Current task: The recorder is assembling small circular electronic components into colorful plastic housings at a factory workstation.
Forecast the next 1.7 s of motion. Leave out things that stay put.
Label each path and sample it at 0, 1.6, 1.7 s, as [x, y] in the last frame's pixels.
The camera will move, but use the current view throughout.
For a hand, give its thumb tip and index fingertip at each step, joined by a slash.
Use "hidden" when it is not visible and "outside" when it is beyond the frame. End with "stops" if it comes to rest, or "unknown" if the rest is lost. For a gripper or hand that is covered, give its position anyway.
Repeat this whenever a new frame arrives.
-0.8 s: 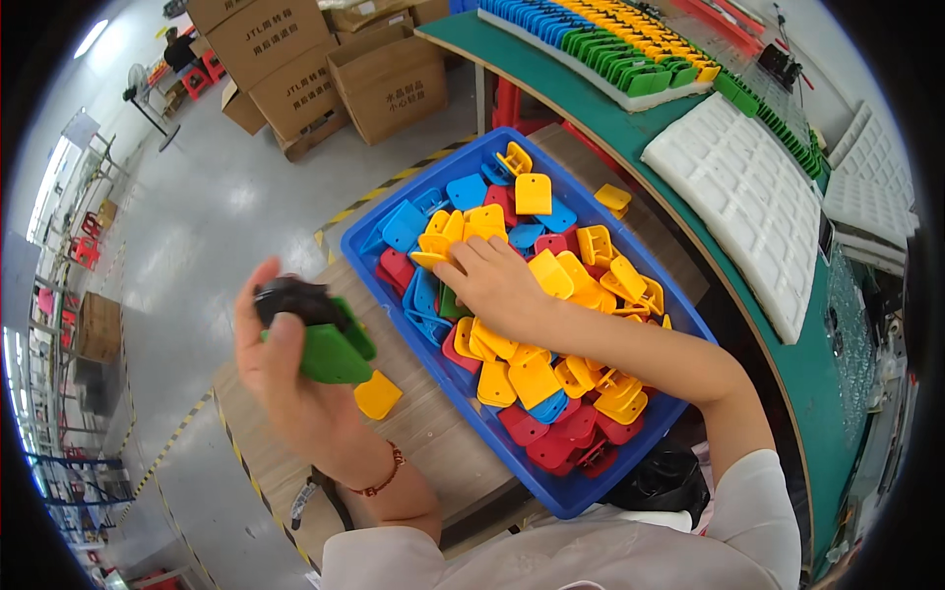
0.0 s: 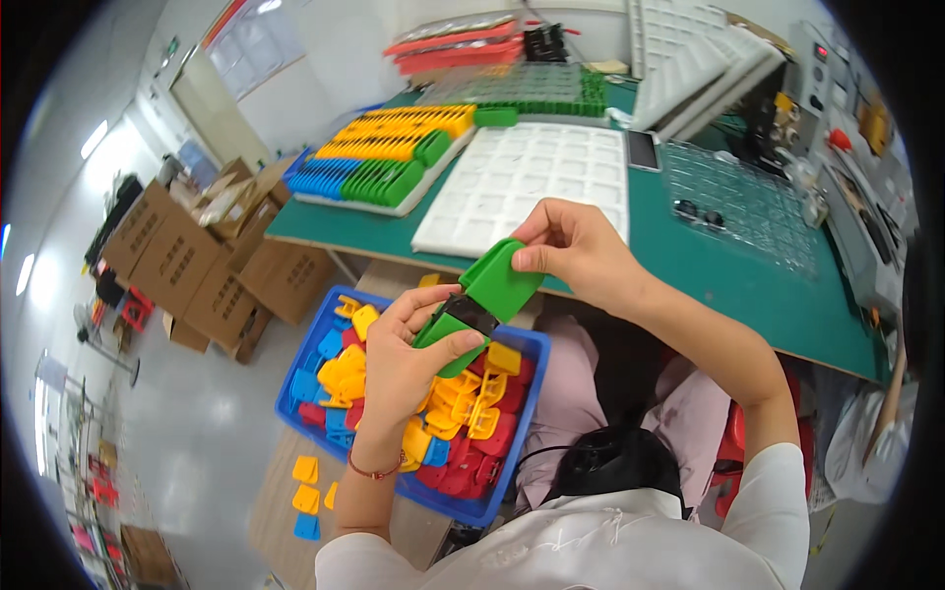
green plastic housing with black round component: [455, 333] [475, 120] [475, 120]
left hand: [480, 337]/[459, 291] [476, 136]/[481, 124] [476, 136]/[481, 123]
right hand: [513, 260]/[516, 246] [696, 231]/[695, 211] [695, 232]/[695, 211]

